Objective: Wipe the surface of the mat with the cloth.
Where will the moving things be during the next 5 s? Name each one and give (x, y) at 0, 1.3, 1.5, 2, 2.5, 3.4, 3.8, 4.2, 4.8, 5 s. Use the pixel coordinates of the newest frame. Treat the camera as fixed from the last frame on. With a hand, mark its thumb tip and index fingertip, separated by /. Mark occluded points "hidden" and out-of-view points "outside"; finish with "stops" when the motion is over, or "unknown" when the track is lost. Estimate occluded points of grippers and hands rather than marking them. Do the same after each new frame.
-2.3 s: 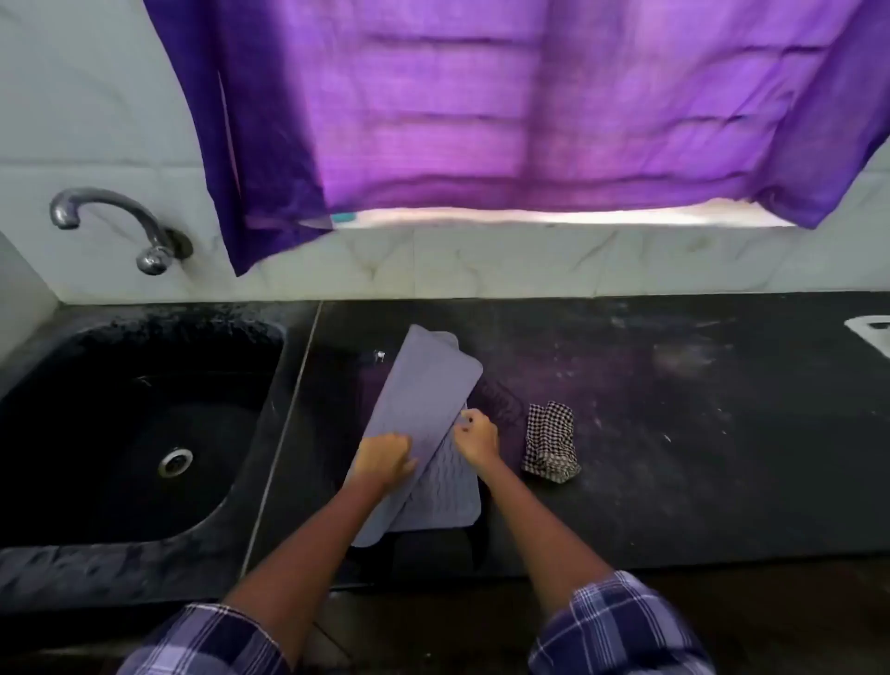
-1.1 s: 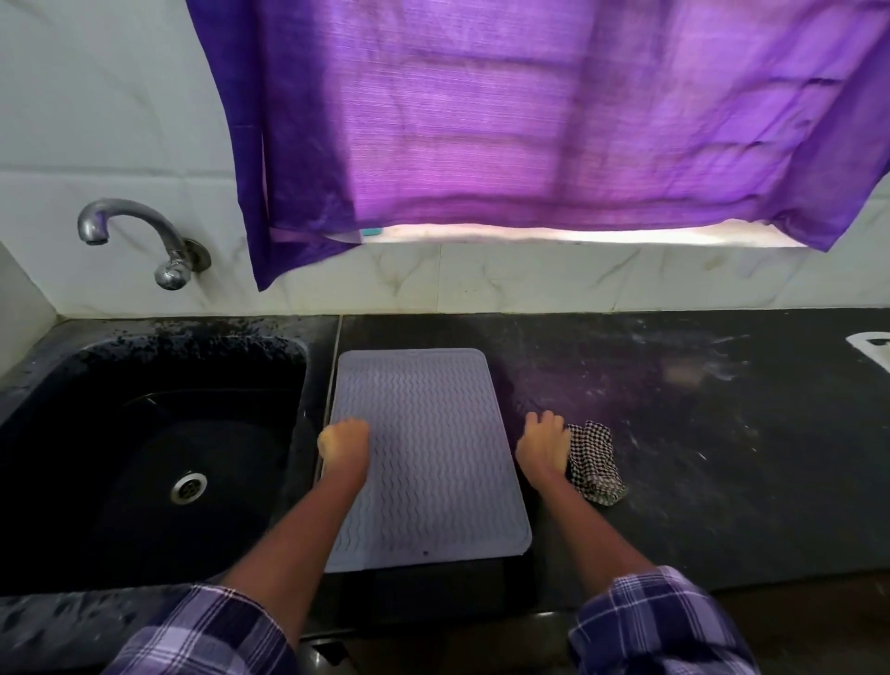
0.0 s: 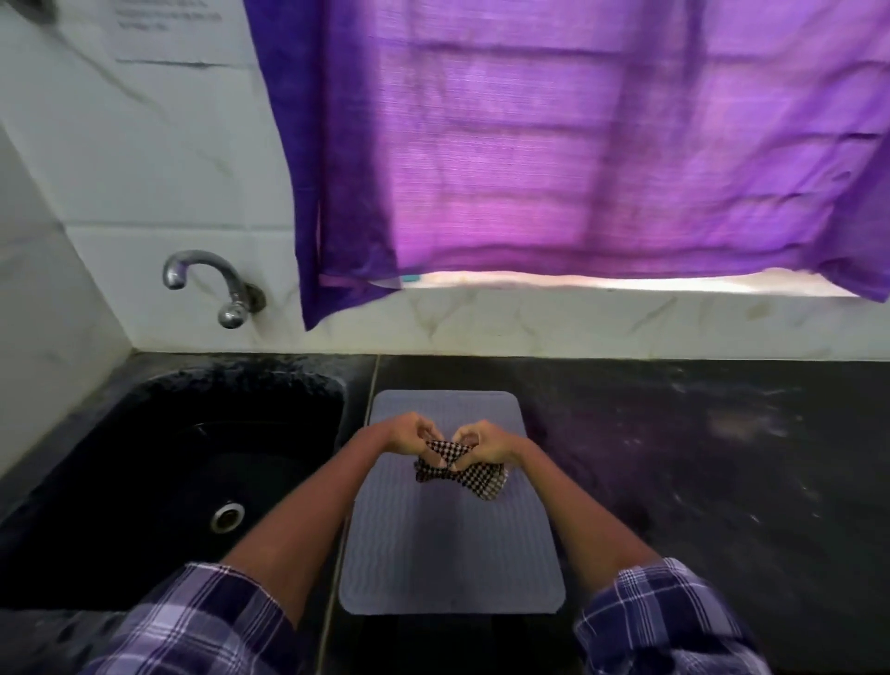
black and white checkered cloth: (462, 468) (414, 394) (414, 399) (407, 405) (406, 415) (399, 493) (396, 487) (386, 492) (396, 544) (409, 592)
left hand: (435, 461)/(436, 449) (375, 433)/(375, 376) (376, 434)/(377, 371) (365, 421)/(373, 370) (365, 404)/(377, 378) (373, 434)/(379, 409) (375, 447)/(381, 434) (371, 465)/(377, 459) (380, 509)/(385, 489) (383, 527)/(385, 485)
right hand: (454, 469)/(448, 454) (399, 393)/(394, 383) (400, 396)/(394, 387) (388, 398)/(383, 385) (385, 405)/(385, 394) (391, 485)/(388, 483) (381, 485)/(381, 478) (374, 494)/(373, 479) (384, 545)/(370, 516) (381, 607)/(368, 570)

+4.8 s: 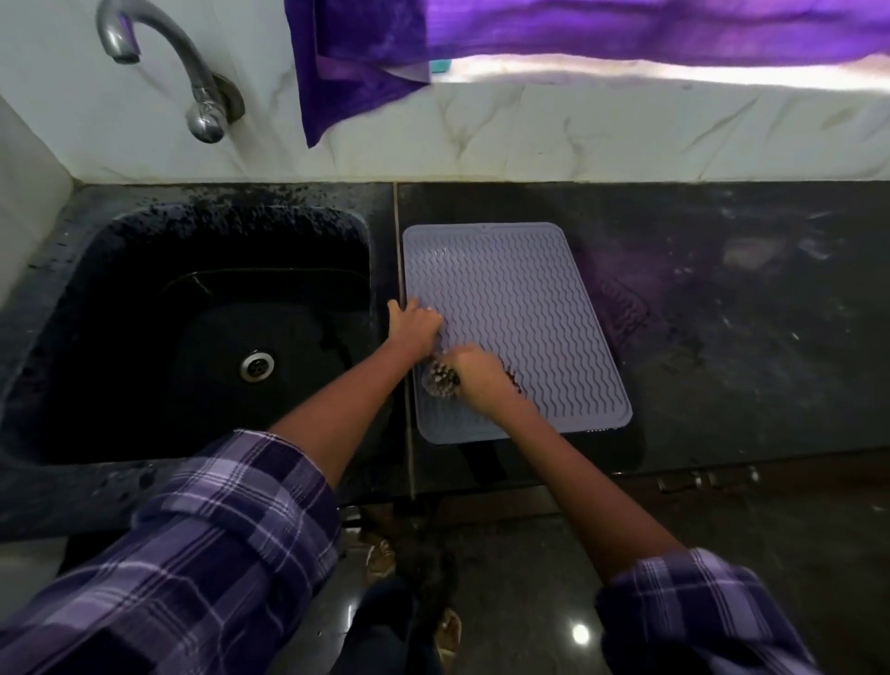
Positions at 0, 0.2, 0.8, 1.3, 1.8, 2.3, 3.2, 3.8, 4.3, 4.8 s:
black and white checkered cloth: (462, 379) (481, 419) (510, 402) (500, 385) (486, 287) (463, 239) (454, 294) (458, 324) (471, 323) (490, 348)
left hand: (436, 348)/(435, 329) (442, 365)/(434, 324) (441, 365)/(434, 316) (443, 364)/(434, 318) (409, 288)/(405, 269) (421, 286)/(414, 223) (421, 283)/(408, 208) (421, 286)/(411, 228) (423, 338)/(422, 301) (437, 380)/(431, 324)
right hand: (453, 380)/(431, 355) (460, 433)/(439, 403) (481, 403)/(479, 392) (502, 384)/(495, 378) (478, 285)/(473, 277) (445, 233)/(437, 223) (446, 291)/(443, 288) (451, 320)/(448, 319) (448, 320)/(443, 312) (464, 348)/(466, 340)

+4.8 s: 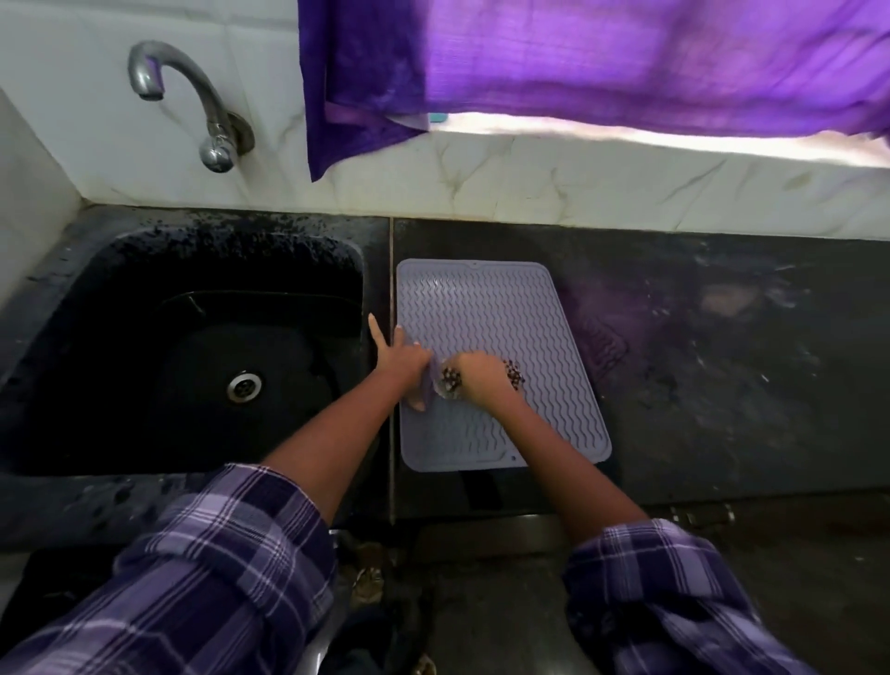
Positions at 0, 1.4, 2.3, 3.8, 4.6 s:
black and white checkered cloth: (476, 377) (485, 433) (484, 312) (467, 274) (476, 319)
left hand: (422, 407)/(419, 352) (422, 410)/(420, 352) (408, 335)/(404, 311) (428, 325)/(412, 257) (441, 377)/(425, 333)
right hand: (450, 376)/(452, 368) (476, 430)/(471, 422) (478, 313)/(471, 308) (460, 277)/(453, 270) (456, 316)/(447, 310)

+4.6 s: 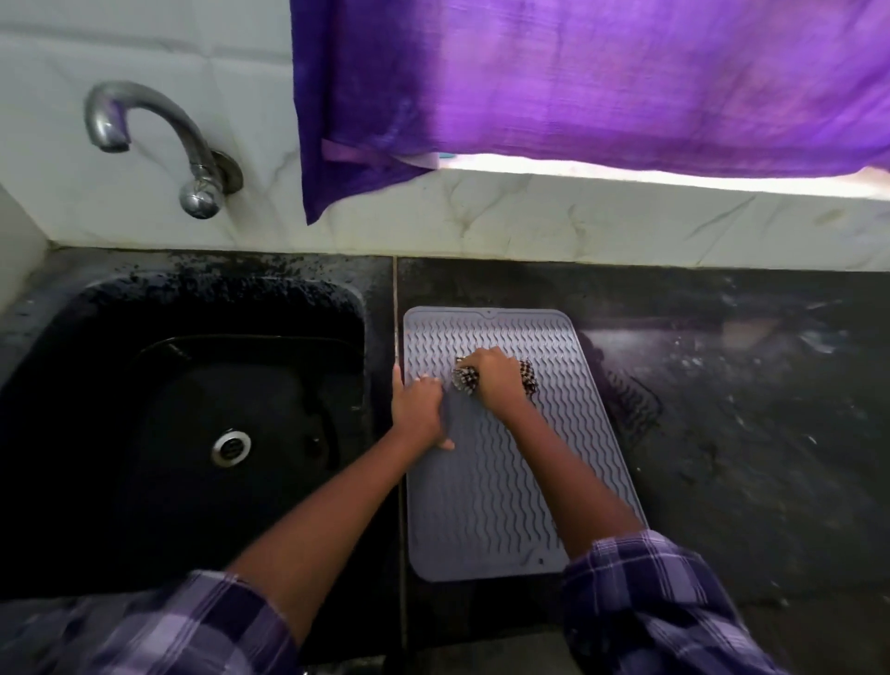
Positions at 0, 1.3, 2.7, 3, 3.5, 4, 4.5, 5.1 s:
black and white checkered cloth: (492, 377) (495, 418) (543, 539) (550, 497) (533, 339) (524, 352) (506, 337) (518, 361)
left hand: (454, 448)/(434, 394) (461, 499)/(451, 423) (459, 499)/(442, 433) (463, 501)/(449, 428) (469, 371)/(462, 334) (472, 373)/(466, 325) (474, 372)/(464, 328) (473, 373)/(462, 331)
right hand: (470, 374)/(459, 367) (491, 424)/(485, 412) (508, 532)/(498, 503) (541, 495)/(533, 484) (524, 336)/(520, 329) (501, 346)/(495, 338) (485, 329)/(480, 319) (495, 350)/(488, 341)

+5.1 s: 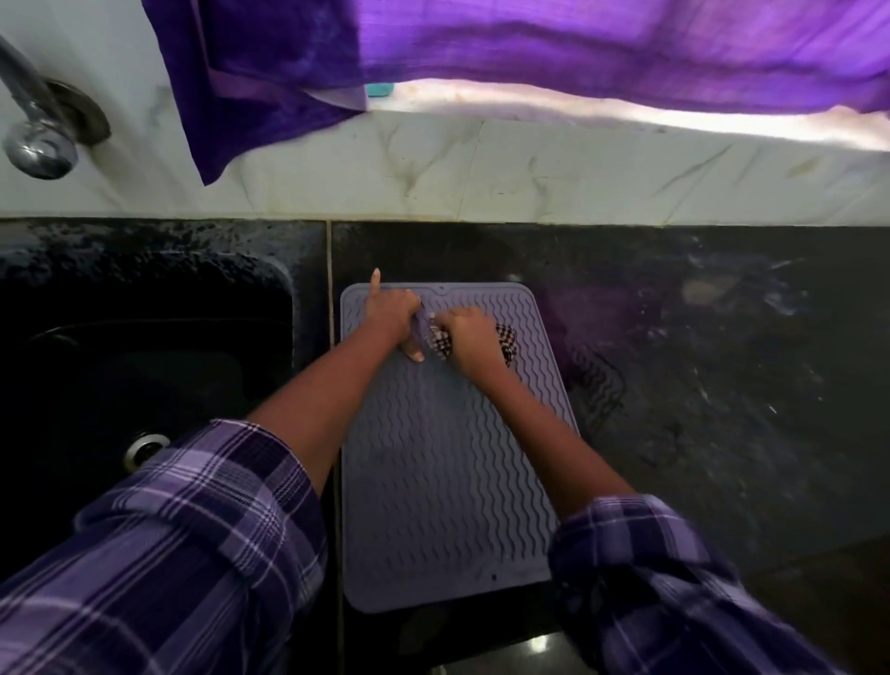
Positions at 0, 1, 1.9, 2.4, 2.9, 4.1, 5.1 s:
black and white checkered cloth: (473, 342) (509, 476) (497, 481) (508, 566) (543, 402) (488, 304) (477, 371)
left hand: (422, 359)/(410, 309) (441, 459)/(422, 388) (445, 503)/(429, 444) (445, 498)/(427, 434) (435, 401)/(429, 375) (448, 366)/(446, 302) (441, 359)/(439, 300)
right hand: (446, 332)/(438, 320) (487, 492)/(468, 466) (474, 479)/(469, 463) (477, 564)/(463, 534) (530, 404)/(524, 397) (463, 295)/(461, 289) (465, 367)/(469, 363)

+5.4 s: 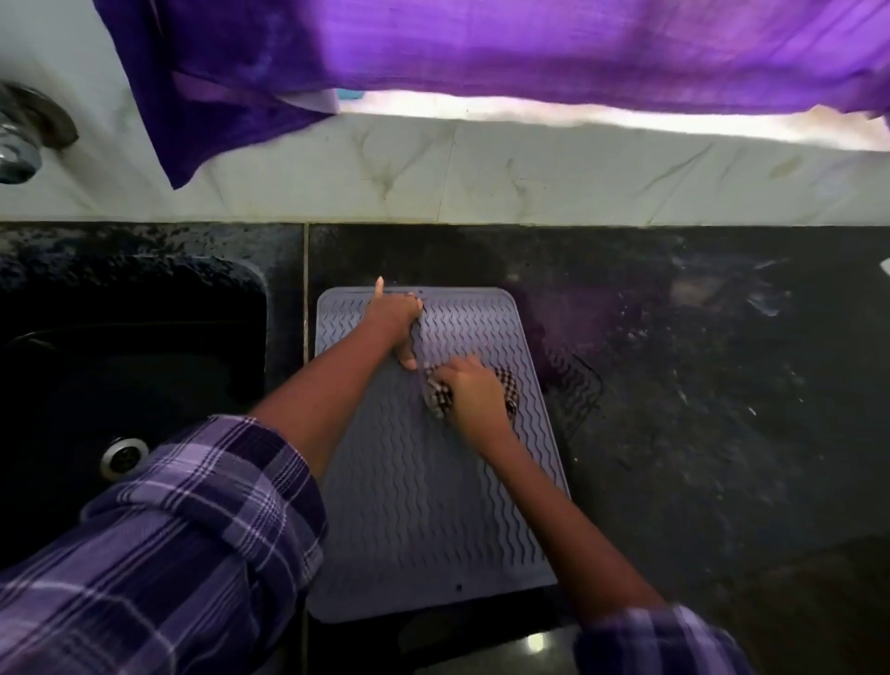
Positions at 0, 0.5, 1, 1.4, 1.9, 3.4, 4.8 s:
black and white checkered cloth: (470, 391) (476, 376) (477, 436) (498, 515) (505, 547) (515, 464) (501, 343)
left hand: (414, 367)/(415, 303) (423, 433)/(409, 372) (426, 451)/(410, 361) (425, 452)/(407, 360) (422, 501)/(428, 430) (504, 448)/(512, 412) (439, 359)/(429, 296)
right hand: (441, 390)/(434, 368) (446, 365)/(438, 355) (464, 438)/(473, 439) (469, 522)/(459, 503) (468, 549)/(456, 518) (516, 491)/(515, 455) (486, 348)/(466, 331)

